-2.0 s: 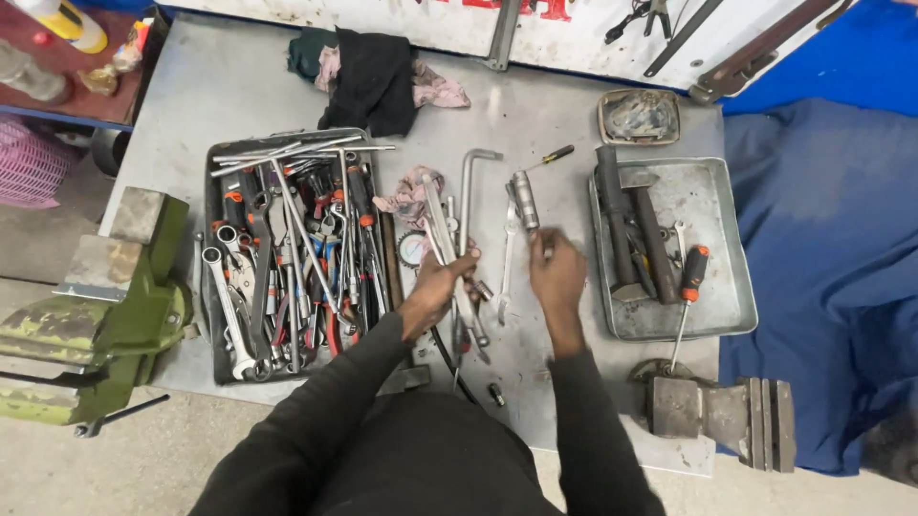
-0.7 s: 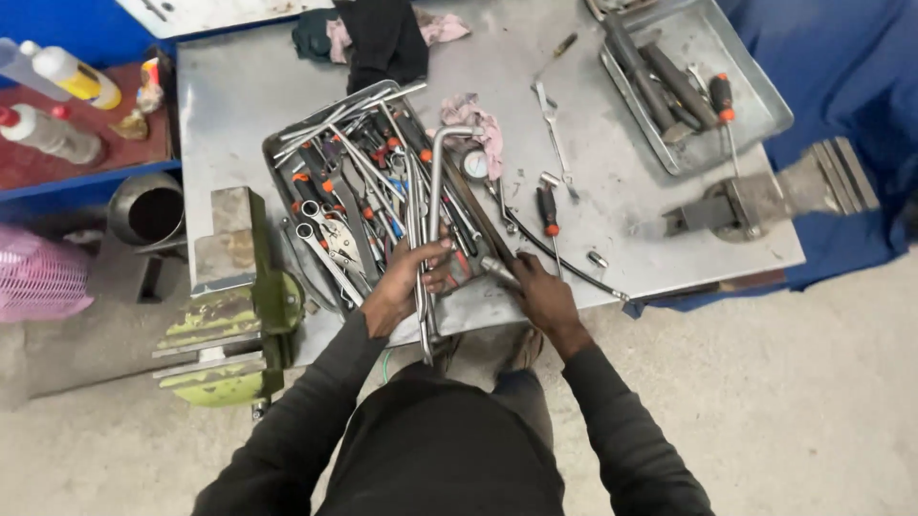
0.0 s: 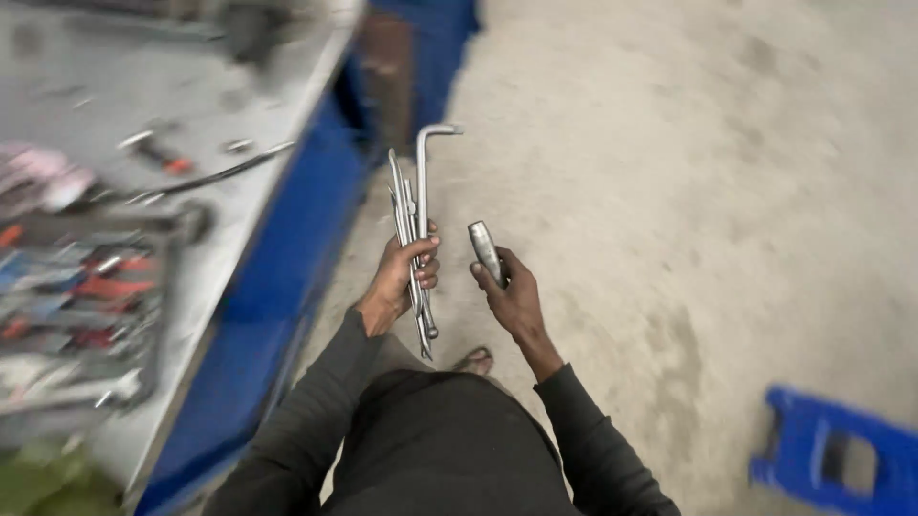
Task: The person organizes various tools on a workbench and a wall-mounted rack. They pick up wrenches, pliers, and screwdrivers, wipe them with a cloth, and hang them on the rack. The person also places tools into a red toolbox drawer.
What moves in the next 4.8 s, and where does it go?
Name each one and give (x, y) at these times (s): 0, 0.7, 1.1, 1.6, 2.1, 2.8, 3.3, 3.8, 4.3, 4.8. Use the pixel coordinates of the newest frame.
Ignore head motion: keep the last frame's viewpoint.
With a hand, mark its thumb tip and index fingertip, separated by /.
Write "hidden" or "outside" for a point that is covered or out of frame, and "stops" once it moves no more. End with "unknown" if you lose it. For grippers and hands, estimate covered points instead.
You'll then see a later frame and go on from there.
bunch of long steel bars and tire levers: (410, 258) outside outside outside outside outside outside outside outside outside
L-shaped steel socket wrench: (423, 208) outside outside outside outside outside outside outside outside outside
thick steel socket with extension bar: (486, 255) outside outside outside outside outside outside outside outside outside
slim steel socket extension: (410, 208) outside outside outside outside hidden hidden outside outside outside
left hand: (442, 241)/(437, 229) outside outside outside outside outside outside outside outside outside
right hand: (475, 262)/(483, 252) outside outside outside outside outside outside outside outside outside

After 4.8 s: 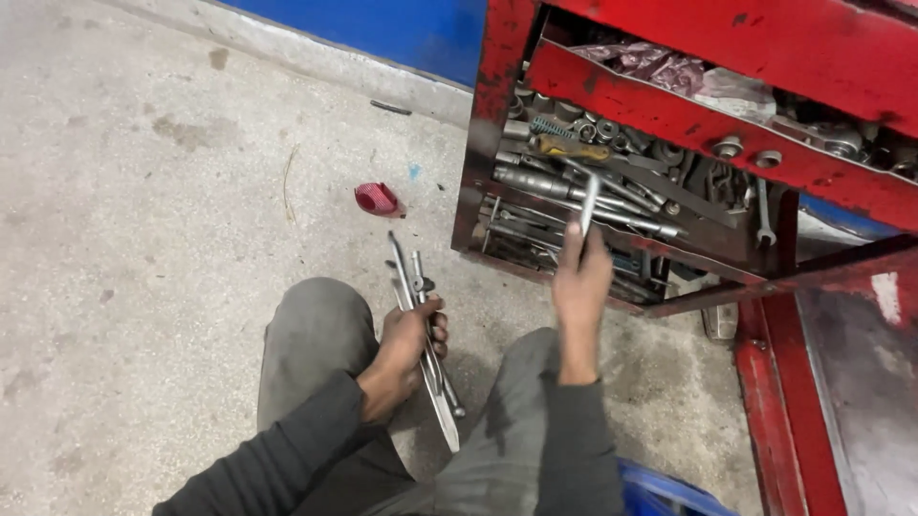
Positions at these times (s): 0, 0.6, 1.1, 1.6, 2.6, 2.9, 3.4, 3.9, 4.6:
bunch of long steel bars and tire levers: (425, 341) (429, 340) (443, 347) (435, 331) outside outside (834, 124) (841, 133) (841, 133)
L-shaped steel socket wrench: (585, 222) (552, 179) (550, 171) (550, 171) (550, 171) (550, 171) (550, 171) (550, 171) hidden
slim steel socket extension: (420, 287) (445, 285) (490, 308) (603, 211) (612, 220) stops
red toolbox drawer: (734, 143) (734, 143) (734, 143) (734, 143) (734, 143) (734, 143) (745, 147) (744, 151) (728, 180)
left hand: (440, 302)/(440, 310) (453, 300)/(460, 308) (486, 316)/(489, 325) (457, 296)/(472, 301) (697, 219)/(696, 198) (694, 156)/(710, 116) (703, 132)/(720, 100) (704, 132)/(699, 98) (696, 177)/(687, 145)
right hand: (572, 228)/(566, 233) (523, 183)/(540, 175) (481, 295)/(473, 284) (516, 178)/(545, 173) (819, 193)/(864, 166) (874, 101)/(912, 80) (801, 148)/(863, 132) (818, 161)/(880, 169) outside

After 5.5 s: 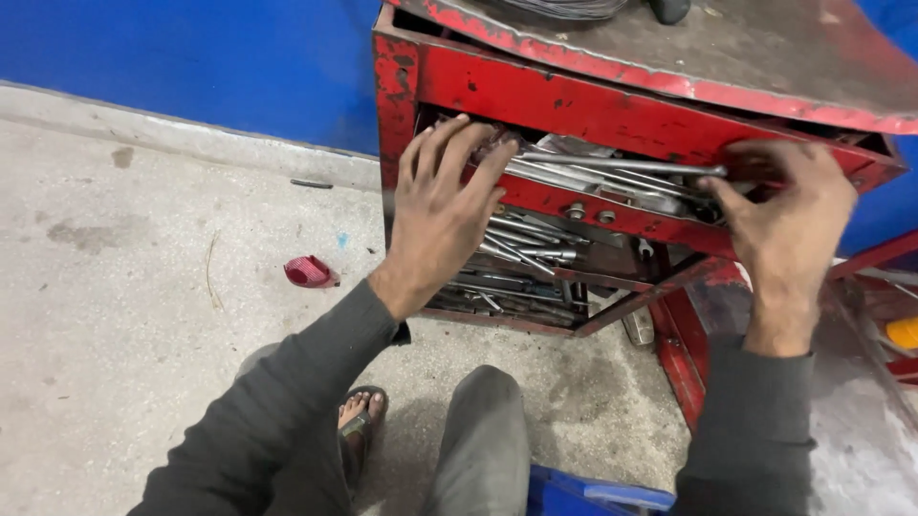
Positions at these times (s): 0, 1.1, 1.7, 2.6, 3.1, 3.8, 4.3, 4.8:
red toolbox drawer: (591, 212) (604, 169) (604, 169) hidden hidden hidden hidden hidden
left hand: (496, 181)/(508, 144) (524, 192)/(548, 133) unknown
right hand: (707, 178)/(734, 152) (656, 227)/(675, 207) unknown

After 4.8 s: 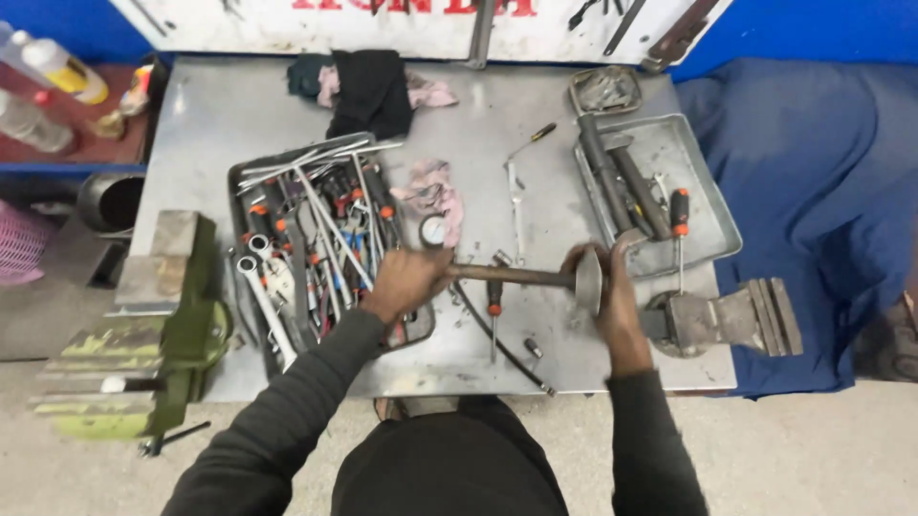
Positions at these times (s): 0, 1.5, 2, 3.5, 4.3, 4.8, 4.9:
hammer with long brown wooden handle: (524, 277) (525, 211) (528, 207) (60, 434) outside outside outside
short hammer with dark handle: (637, 183) (540, 225) (546, 220) outside outside outside outside
hammer with black rubber grip: (607, 183) (601, 152) (583, 203) outside outside outside outside
left hand: (448, 280)/(444, 267) (564, 212)/(571, 219) (555, 184)/(568, 238) outside outside outside outside
right hand: (606, 224)/(573, 232) (597, 139)/(613, 117) (572, 237)/(553, 229) outside outside outside outside

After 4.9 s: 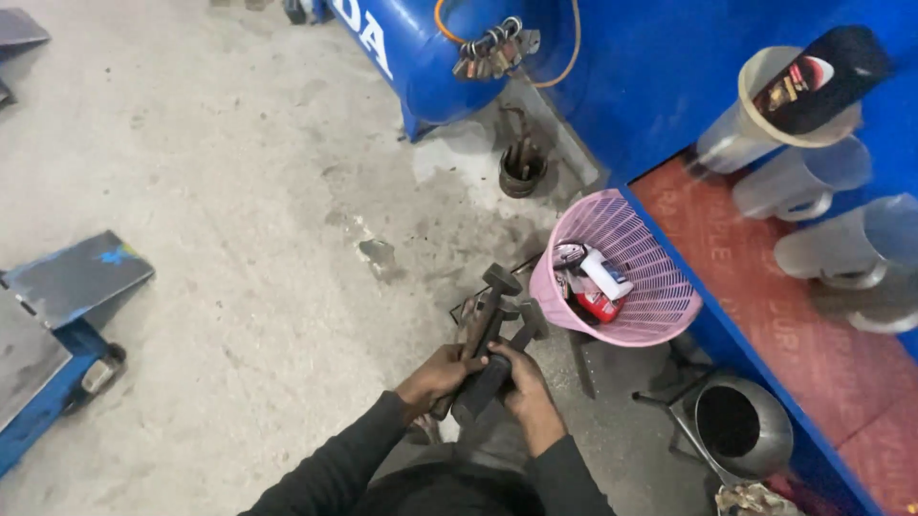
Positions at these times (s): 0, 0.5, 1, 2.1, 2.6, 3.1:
hammer with long brown wooden handle: (478, 331) (478, 186) (507, 161) (550, 137) (550, 137) hidden
short hammer with dark handle: (492, 331) (513, 203) (539, 156) (519, 132) hidden hidden
hammer with black rubber grip: (499, 364) (512, 219) (547, 164) (522, 148) hidden hidden
left hand: (499, 354)/(488, 358) (480, 188)/(473, 191) (502, 153)/(507, 146) (465, 193)/(464, 197) (457, 209)/(459, 202) (584, 305)/(589, 313)
right hand: (484, 339)/(488, 338) (511, 200)/(514, 210) (543, 165)/(546, 164) (522, 140)/(520, 145) (508, 158)/(508, 161) (598, 310)/(594, 295)

